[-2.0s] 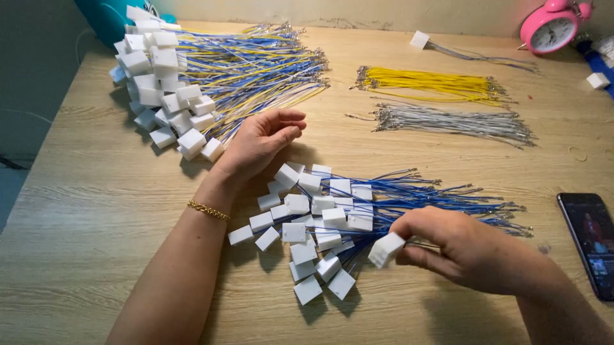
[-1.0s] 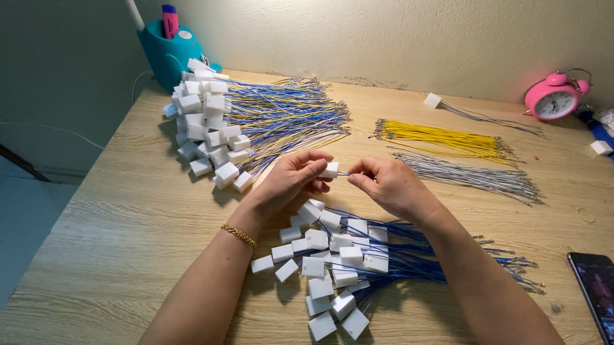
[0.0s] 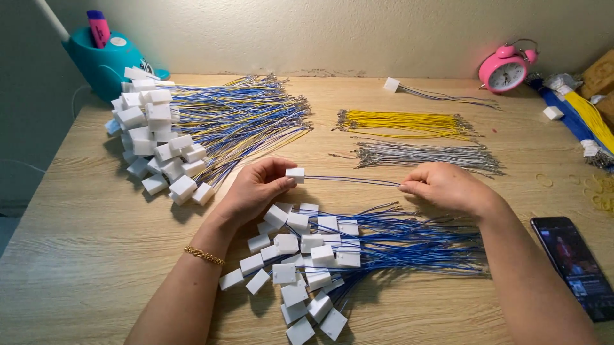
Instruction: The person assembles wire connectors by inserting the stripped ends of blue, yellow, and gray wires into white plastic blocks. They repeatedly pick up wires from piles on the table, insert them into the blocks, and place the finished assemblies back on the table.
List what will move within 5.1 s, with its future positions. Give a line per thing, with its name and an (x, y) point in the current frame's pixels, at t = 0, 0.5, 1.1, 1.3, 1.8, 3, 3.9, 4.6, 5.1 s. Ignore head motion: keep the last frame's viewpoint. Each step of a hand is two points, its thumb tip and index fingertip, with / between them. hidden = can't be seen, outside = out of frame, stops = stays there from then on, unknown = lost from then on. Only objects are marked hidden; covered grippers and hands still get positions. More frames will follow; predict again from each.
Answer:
gray wire: hidden hidden hidden (432, 139) (386, 170) (377, 192) (378, 193) (374, 190) (380, 189)
right hand: (405, 187)/(400, 196) (370, 136)/(368, 136) (369, 133)/(374, 136) (384, 121)/(386, 121) (344, 161)/(341, 160) (324, 170)/(333, 177) (316, 170)/(325, 176) (307, 176)/(316, 180) (311, 174)/(318, 177)

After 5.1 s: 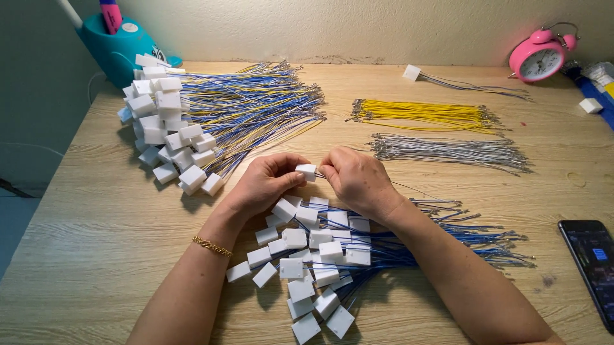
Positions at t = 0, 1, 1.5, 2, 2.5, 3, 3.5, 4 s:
gray wire: (393, 184) (382, 177) (382, 175) (380, 176) (379, 176) (380, 176) (381, 179) (375, 177)
yellow wire: hidden hidden hidden hidden hidden (432, 120) (483, 70) (406, 150)
right hand: (322, 167)/(328, 170) (381, 119)/(386, 121) (397, 110)/(394, 110) (386, 114)/(387, 113) (385, 115)/(388, 115) (390, 109)/(392, 107) (462, 29)/(460, 25) (369, 147)/(367, 135)

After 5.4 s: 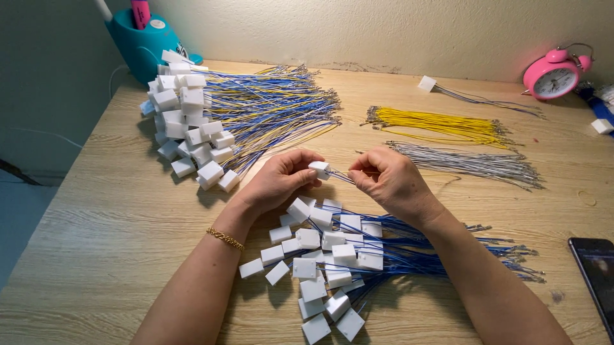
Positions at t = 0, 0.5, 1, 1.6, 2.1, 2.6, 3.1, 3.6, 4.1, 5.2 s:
right hand: (352, 172)/(351, 172) (351, 170)/(351, 170) (350, 171)/(351, 173) (345, 174)/(345, 174) (339, 175)/(337, 177) stops

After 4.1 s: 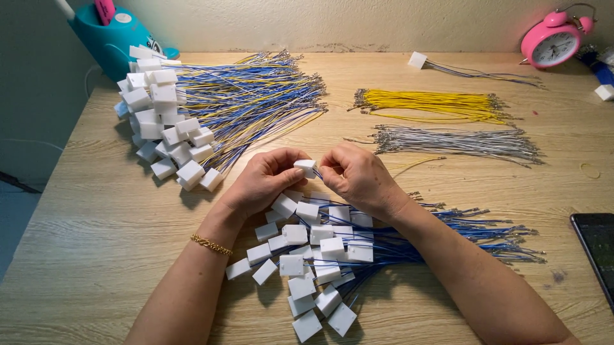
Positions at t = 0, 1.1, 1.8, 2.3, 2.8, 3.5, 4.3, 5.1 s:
white connector block with blue wires: (306, 169) (308, 167) (307, 165) (294, 152) (179, 90) (151, 67) (161, 70) (161, 70)
yellow wire: (394, 175) (392, 167) (395, 169) (354, 150) (277, 95) hidden hidden hidden
left hand: (305, 172)/(312, 161) (307, 170)/(315, 160) (307, 170)/(315, 159) (290, 156)/(297, 141) (180, 98)/(180, 76) (174, 69)/(150, 41) (304, 158)/(318, 150) (312, 166)/(321, 159)
right hand: (321, 169)/(323, 172) (324, 165)/(324, 167) (326, 160)/(323, 166) (362, 146)/(355, 156) (355, 101)/(346, 99) (346, 141)/(343, 137) (341, 201)/(346, 208) (367, 269)/(373, 252)

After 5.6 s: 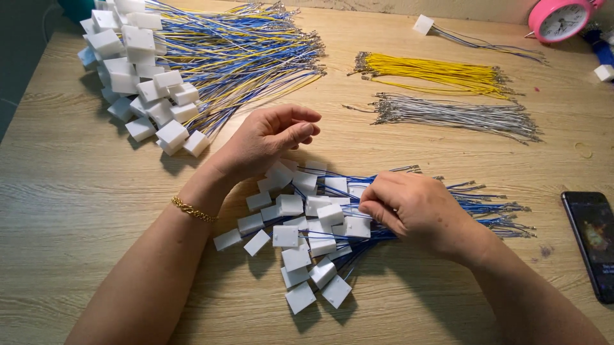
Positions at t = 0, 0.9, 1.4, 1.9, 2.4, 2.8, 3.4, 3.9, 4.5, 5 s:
white connector block with blue wires: (331, 215) (330, 127) (306, 135) (298, 135) stops
left hand: (311, 128)/(321, 116) (316, 124)/(323, 94) (306, 139)/(314, 119) (300, 140)/(306, 126) stops
right hand: (361, 202)/(370, 207) (361, 125)/(352, 114) (410, 144)/(403, 148) outside/(609, 234) outside/(593, 212) outside (550, 141)/(516, 131) outside outside/(602, 247) outside/(593, 222)

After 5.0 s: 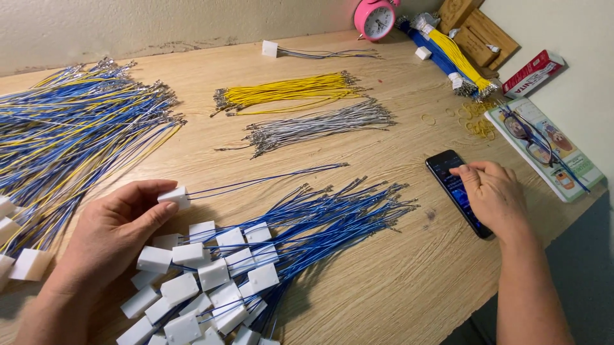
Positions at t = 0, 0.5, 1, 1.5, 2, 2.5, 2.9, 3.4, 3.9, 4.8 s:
gray wire: hidden hidden hidden hidden (305, 134) (312, 130) (301, 130) (259, 182) (263, 181) (282, 185)
right hand: (466, 167)/(453, 174) (387, 145)/(386, 134) (265, 119)/(266, 120) (266, 118)/(272, 120) (277, 87)/(275, 88) (301, 77)/(299, 76) (277, 75)/(278, 71) (199, 178)/(202, 181) (203, 176)/(211, 183) (191, 184)/(201, 191)

